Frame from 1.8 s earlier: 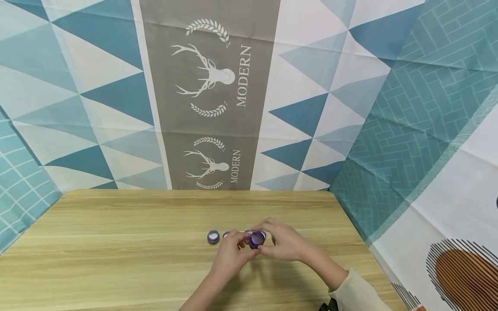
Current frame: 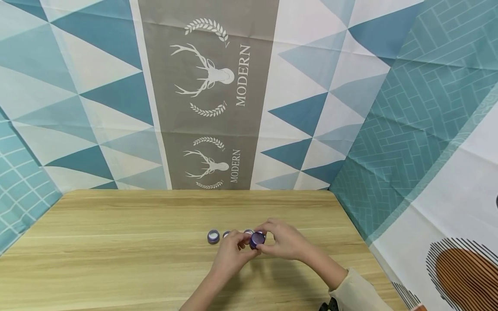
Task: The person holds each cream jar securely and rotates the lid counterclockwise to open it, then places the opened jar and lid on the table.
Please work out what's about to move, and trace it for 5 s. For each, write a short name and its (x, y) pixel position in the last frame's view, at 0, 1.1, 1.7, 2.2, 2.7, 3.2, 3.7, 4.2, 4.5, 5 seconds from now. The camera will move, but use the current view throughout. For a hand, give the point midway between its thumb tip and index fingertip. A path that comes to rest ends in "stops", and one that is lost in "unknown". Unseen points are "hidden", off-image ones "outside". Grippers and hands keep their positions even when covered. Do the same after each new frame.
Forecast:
purple jar lid: (258, 238) (258, 240) (258, 239) (260, 243) (261, 244) (262, 243) (268, 239) (269, 244) (269, 245) (267, 249)
left hand: (253, 248) (254, 249) (254, 250) (256, 254) (255, 254) (256, 254) (253, 255) (250, 257) stops
right hand: (252, 242) (252, 244) (251, 243) (251, 247) (251, 251) (256, 248) (262, 244) (264, 247) (264, 248) (262, 251)

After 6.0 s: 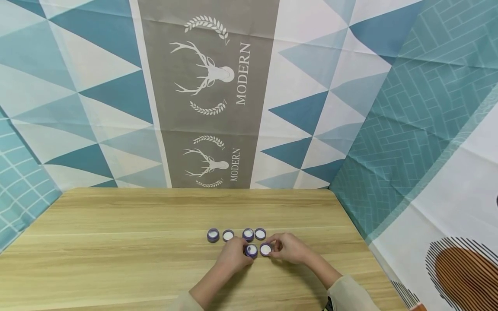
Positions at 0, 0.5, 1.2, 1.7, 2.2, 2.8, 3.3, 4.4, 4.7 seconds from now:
purple cream jar: hidden hidden (224, 270) (224, 270) (224, 270) (224, 269) (223, 270) (229, 260) (229, 260)
purple jar lid: hidden hidden (225, 265) (225, 265) (225, 265) (225, 265) (223, 264) (232, 255) (231, 254)
left hand: (246, 261) (246, 261) (236, 248) (227, 250) (219, 260) (219, 270) (219, 275) (224, 266) (223, 265)
right hand: (263, 252) (264, 249) (259, 242) (247, 244) (234, 256) (225, 262) (222, 266) (221, 261) (219, 260)

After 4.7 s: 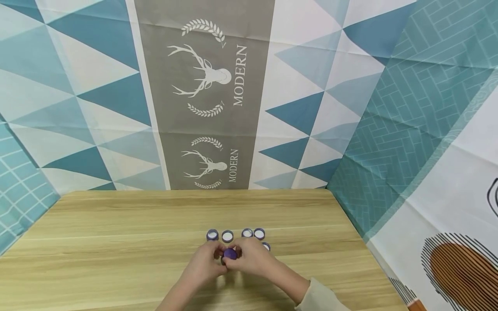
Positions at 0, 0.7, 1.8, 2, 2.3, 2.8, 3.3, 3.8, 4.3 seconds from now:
purple cream jar: (228, 260) (227, 250) (225, 250) stops
purple jar lid: (230, 254) (229, 246) (226, 245) (226, 243) stops
left hand: (222, 265) (224, 256) (223, 253) stops
right hand: (218, 260) (220, 250) (224, 252) (221, 249) (222, 250) (223, 248) (223, 246) stops

